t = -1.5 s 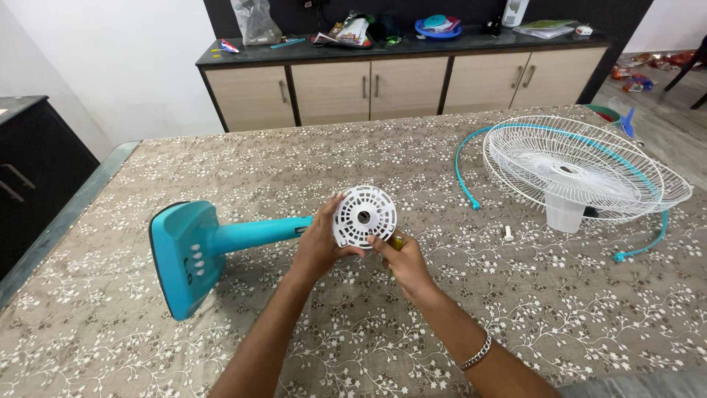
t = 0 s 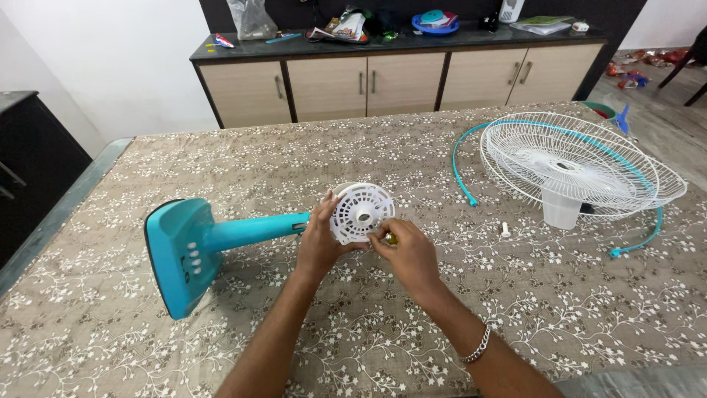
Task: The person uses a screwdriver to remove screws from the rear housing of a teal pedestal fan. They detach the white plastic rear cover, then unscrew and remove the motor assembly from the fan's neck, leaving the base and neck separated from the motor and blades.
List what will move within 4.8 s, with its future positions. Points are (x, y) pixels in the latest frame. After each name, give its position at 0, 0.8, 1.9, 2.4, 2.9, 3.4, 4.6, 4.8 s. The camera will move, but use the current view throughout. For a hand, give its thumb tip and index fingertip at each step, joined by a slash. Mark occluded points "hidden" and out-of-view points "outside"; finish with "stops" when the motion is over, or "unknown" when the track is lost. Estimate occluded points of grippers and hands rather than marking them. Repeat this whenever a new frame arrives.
round white perforated cover: (362, 214) (364, 215) (368, 218) (370, 216) (436, 187) (519, 215) (517, 236) (503, 235)
white cylindrical motor housing: (345, 190) (347, 189) (350, 190) (351, 187) (355, 211) (357, 209) (360, 218) (366, 228)
yellow-handled screwdriver: (391, 238) (408, 231) (444, 221) (405, 233) (470, 217) (548, 229) (550, 254) (537, 235)
left hand: (367, 250)/(335, 199) (367, 250)/(333, 203) (369, 257)/(338, 207) (366, 259)/(341, 198) (359, 248)/(331, 189) (361, 244)/(333, 193) (350, 249)/(328, 206) (353, 252)/(337, 214)
right hand: (368, 241)/(379, 235) (390, 234)/(395, 227) (425, 220)/(423, 213) (385, 231)/(383, 228) (447, 211)/(445, 211) (537, 228)/(539, 218) (534, 258)/(549, 239) (504, 238)/(528, 224)

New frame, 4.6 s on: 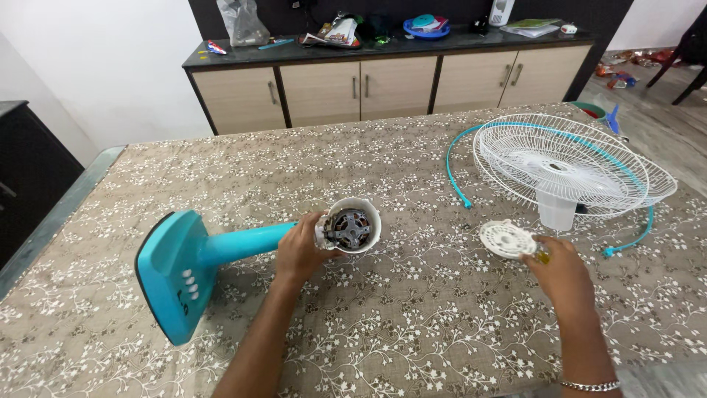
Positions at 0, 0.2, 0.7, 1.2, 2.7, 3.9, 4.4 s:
round white perforated cover: (507, 239) (493, 238) stops
white cylindrical motor housing: (352, 224) (358, 234) (360, 240) (360, 242) (435, 188) (569, 270) (569, 270)
yellow-handled screwdriver: (541, 255) (527, 237) (418, 271) (400, 269) (470, 198) (631, 301) (528, 243)
left hand: (343, 255)/(320, 213) (347, 258)/(329, 220) (332, 259)/(336, 234) (316, 278)/(320, 246) (261, 234)/(275, 231) (270, 227)/(278, 230) (277, 228)/(284, 234)
right hand: (526, 260)/(540, 240) (495, 240)/(519, 226) (400, 227)/(391, 239) (382, 221)/(370, 251) (439, 194)/(479, 162) (598, 254)/(607, 260) (491, 246)/(501, 231)

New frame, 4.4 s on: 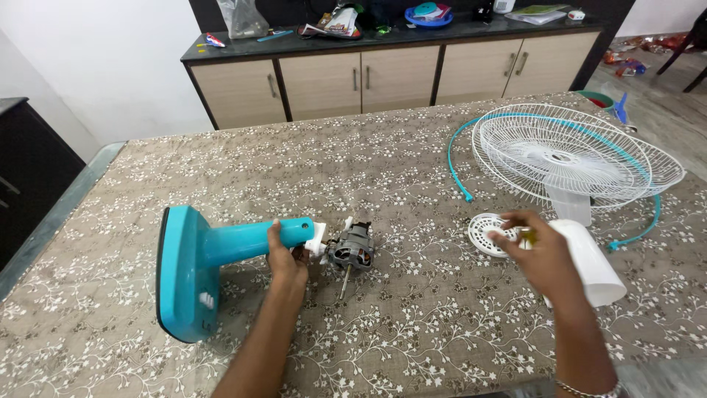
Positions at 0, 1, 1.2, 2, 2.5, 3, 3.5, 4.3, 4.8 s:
teal fan stand with motor: (243, 240) (252, 240) (252, 240) (252, 242) (253, 242) (259, 234) (267, 242) stops
yellow-handled screwdriver: (529, 235) (415, 253) (397, 256) (400, 259) (405, 249) (403, 247) (410, 219) (367, 222) (365, 221)
left hand: (275, 222)/(283, 228) (289, 229)/(297, 231) (288, 234)/(300, 230) (294, 239)/(304, 228) (289, 242)/(304, 218) (297, 233)/(309, 220) (311, 237)/(314, 228) (299, 234)/(308, 226) (304, 236)/(311, 222)
right hand: (491, 239)/(502, 223) (371, 282)/(382, 225) (375, 278)/(379, 225) (379, 283)/(391, 221) (390, 261)/(393, 242) (386, 261)/(388, 247) (389, 220)/(395, 217) (354, 228)/(358, 222) (352, 227)/(359, 218)

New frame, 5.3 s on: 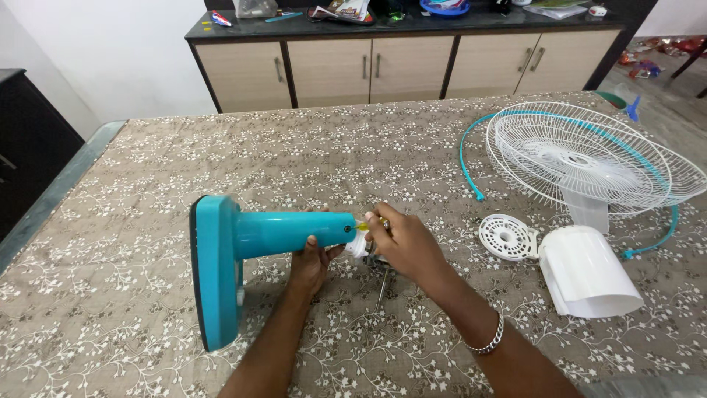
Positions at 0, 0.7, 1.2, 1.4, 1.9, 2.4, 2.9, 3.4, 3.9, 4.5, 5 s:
yellow-handled screwdriver: (365, 226) (356, 229) (351, 228) (349, 228) (356, 228) (358, 229) stops
right hand: (368, 223)/(372, 223) (359, 242)/(370, 235) (345, 221)/(347, 201) (343, 238)/(350, 221) (365, 242)/(355, 236) (370, 241)/(362, 228) (365, 243)/(362, 230) (372, 244)/(369, 230) (370, 246)/(373, 231) (372, 250)/(368, 237) (369, 246)/(366, 233)

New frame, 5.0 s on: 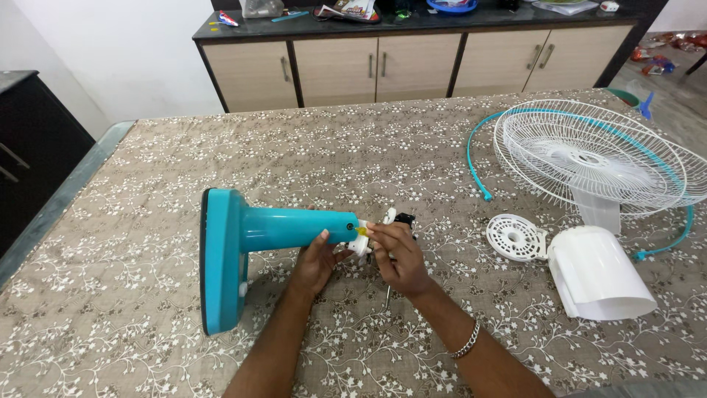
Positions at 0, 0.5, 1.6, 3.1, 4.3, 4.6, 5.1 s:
right hand: (372, 245)/(369, 231) (378, 246)/(374, 232) (375, 248)/(377, 232) (373, 238)/(370, 221) (371, 236)/(369, 218) (360, 245)/(358, 221) (359, 243)/(355, 225)

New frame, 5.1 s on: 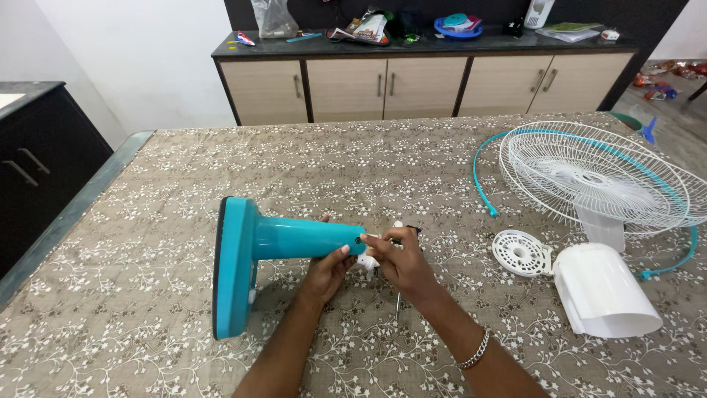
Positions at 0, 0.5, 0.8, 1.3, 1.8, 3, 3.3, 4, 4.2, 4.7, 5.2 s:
right hand: (368, 254)/(365, 237) (366, 269)/(362, 257) (377, 259)/(372, 244) (380, 248)/(372, 235) (372, 251)/(376, 234) (379, 248)/(376, 224) (375, 248)/(376, 221) (380, 250)/(375, 230) (384, 251)/(376, 235) (377, 250)/(373, 235) (373, 255)/(370, 234)

